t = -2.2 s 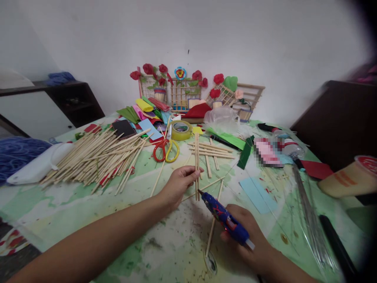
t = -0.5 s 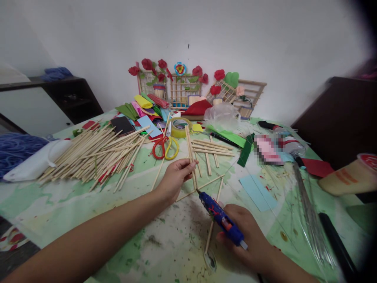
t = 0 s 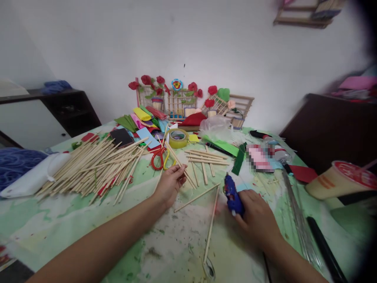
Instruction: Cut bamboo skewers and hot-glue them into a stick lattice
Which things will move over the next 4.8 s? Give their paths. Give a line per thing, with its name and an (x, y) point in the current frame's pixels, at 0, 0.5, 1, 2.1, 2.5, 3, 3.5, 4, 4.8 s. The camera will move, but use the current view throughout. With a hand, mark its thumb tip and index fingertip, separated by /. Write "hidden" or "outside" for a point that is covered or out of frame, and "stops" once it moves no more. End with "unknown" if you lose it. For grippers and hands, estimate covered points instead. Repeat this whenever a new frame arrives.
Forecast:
blue hot glue gun: (232, 196) (237, 197) (245, 202) stops
glued pair of bamboo skewers: (181, 166) (182, 168) (186, 172) (194, 186) (206, 214) (206, 212) (203, 203) (195, 183) (198, 189)
left hand: (186, 167)/(186, 167) (187, 169)/(186, 168) (190, 171)/(190, 171) (196, 173)/(199, 178) (213, 201)/(216, 207) (215, 203)/(217, 211) (210, 194)/(216, 201) (198, 177)/(200, 180) (205, 186)/(204, 189)
right hand: (233, 208)/(235, 207) (230, 203)/(240, 194) (203, 191)/(208, 195) (214, 218)/(212, 197) (209, 185)/(209, 195) (211, 185)/(215, 195) (213, 182)/(212, 189) (205, 189)/(206, 197) (196, 202)/(199, 211)

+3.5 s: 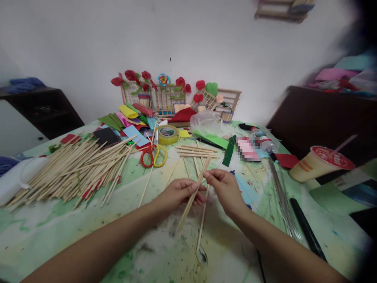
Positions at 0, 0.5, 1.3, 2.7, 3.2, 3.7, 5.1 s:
glued pair of bamboo skewers: (194, 195) (185, 177) (188, 181) (206, 148) (208, 153) (210, 150) (206, 145)
left hand: (201, 185)/(206, 192) (188, 170)/(191, 173) (194, 178)/(194, 181) (202, 144)/(201, 146) (203, 148)/(201, 150) (206, 148)/(207, 152) (199, 191)/(199, 195)
right hand: (203, 173)/(202, 180) (195, 181)/(197, 189) (187, 194)/(191, 202) (175, 230)/(181, 233) (166, 236)/(179, 229) (178, 220)/(185, 220) (209, 213)/(201, 199)

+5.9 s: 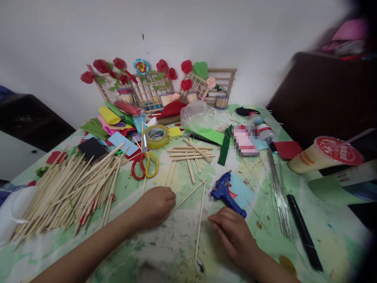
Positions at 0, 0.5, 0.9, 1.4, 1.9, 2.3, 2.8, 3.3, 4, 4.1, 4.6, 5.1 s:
bamboo skewer: (187, 197) (187, 197) (181, 206) (174, 190) (186, 167) (184, 170) (183, 175) (180, 177) (178, 171) (178, 170) (180, 178) (188, 191)
bamboo skewer: (200, 222) (192, 209) (185, 198) (177, 186) (191, 161) (188, 167) (187, 173) (184, 176) (181, 170) (181, 169) (182, 178) (191, 191)
bamboo skewer: (171, 179) (154, 195) stops
left hand: (174, 205)/(171, 210) (199, 198)/(197, 196) (181, 204)/(183, 207) (185, 183)/(188, 184) (172, 144)/(178, 140) (174, 144)/(181, 144) (176, 145)/(185, 146) (177, 146)/(184, 149) (177, 146)/(181, 149) (177, 146)/(181, 149) (185, 170)/(187, 175) (193, 183)/(196, 188)
right hand: (217, 225)/(207, 222) (214, 234)/(203, 228) (213, 237)/(201, 234) (204, 179)/(206, 183) (200, 175)/(204, 189) (196, 182)/(203, 198) (190, 189)/(192, 203) (186, 194)/(187, 204) (184, 201)/(180, 197) (183, 201)/(181, 197) (213, 200)/(210, 187) (225, 199)/(229, 196)

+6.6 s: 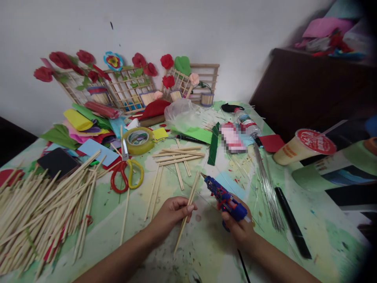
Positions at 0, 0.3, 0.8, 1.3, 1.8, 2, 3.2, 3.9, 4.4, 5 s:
blue hot glue gun: (224, 198) (224, 197) (223, 197) (221, 200) (218, 202) (218, 202) (220, 200) (217, 190) stops
bamboo skewer: (186, 211) (186, 211) (186, 210) (186, 211) (185, 210) (184, 210) (185, 211) (183, 211) (197, 230) (201, 234)
bamboo skewer: (188, 211) (188, 211) (188, 210) (187, 211) (186, 210) (186, 210) (187, 211) (185, 211) (200, 229) (204, 234)
left hand: (194, 205)/(196, 210) (195, 206)/(196, 210) (195, 206)/(197, 210) (194, 205)/(196, 211) (193, 203)/(195, 208) (193, 203)/(195, 208) (194, 205)/(196, 209) (192, 200)/(195, 205) (204, 220)/(206, 229) (208, 227)/(210, 238)
right hand: (222, 212)/(220, 212) (221, 210)/(220, 210) (221, 209)/(220, 211) (220, 212)/(221, 215) (218, 214)/(217, 212) (217, 216)/(217, 214) (218, 212)/(219, 211) (219, 199)/(222, 195) (208, 215)/(206, 213) (207, 214)/(208, 221)

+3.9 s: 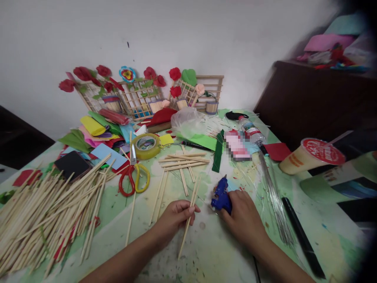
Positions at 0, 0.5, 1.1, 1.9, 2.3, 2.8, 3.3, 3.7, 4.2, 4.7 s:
blue hot glue gun: (221, 197) (222, 198) (222, 198) (222, 198) (222, 198) (222, 198) (220, 197) (227, 195) (221, 209) (208, 222)
bamboo skewer: (188, 218) (202, 237) (206, 242) (207, 241) (191, 208) (190, 209) (184, 203) (184, 201) (174, 191) (173, 189)
bamboo skewer: (190, 218) (204, 237) (209, 242) (209, 241) (193, 207) (192, 207) (187, 202) (186, 199) (176, 190) (175, 188)
left hand: (197, 207)/(199, 212) (209, 227)/(211, 237) (212, 235)/(215, 247) (215, 239)/(211, 252) (194, 201)/(197, 203) (191, 199)/(193, 203) (187, 192)/(188, 196) (185, 191)/(186, 196) (177, 184)/(178, 186) (176, 185)/(178, 186)
right hand: (224, 207)/(226, 204) (213, 223)/(211, 220) (211, 222)/(212, 229) (209, 222)/(209, 227) (202, 229)/(200, 237) (202, 233)/(203, 245) (219, 206)/(226, 196) (228, 204)/(230, 191) (224, 223)/(217, 212) (215, 242)/(213, 234)

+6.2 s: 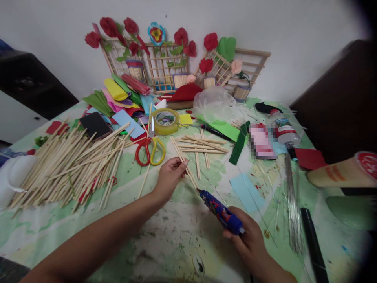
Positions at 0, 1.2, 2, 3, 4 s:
blue hot glue gun: (221, 212) (237, 190) stops
bamboo skewer: (184, 166) (187, 168) (200, 187) (201, 187) (202, 190)
bamboo skewer: (186, 165) (189, 167) (202, 186) stops
left hand: (188, 161)/(188, 164) (186, 160)/(187, 162) (199, 178)/(199, 179) (202, 180)/(202, 183) (202, 182)/(203, 187)
right hand: (225, 228)/(223, 218) (233, 199)/(243, 191) (220, 220)/(222, 218) (223, 216)/(223, 220) (216, 220)/(215, 225)

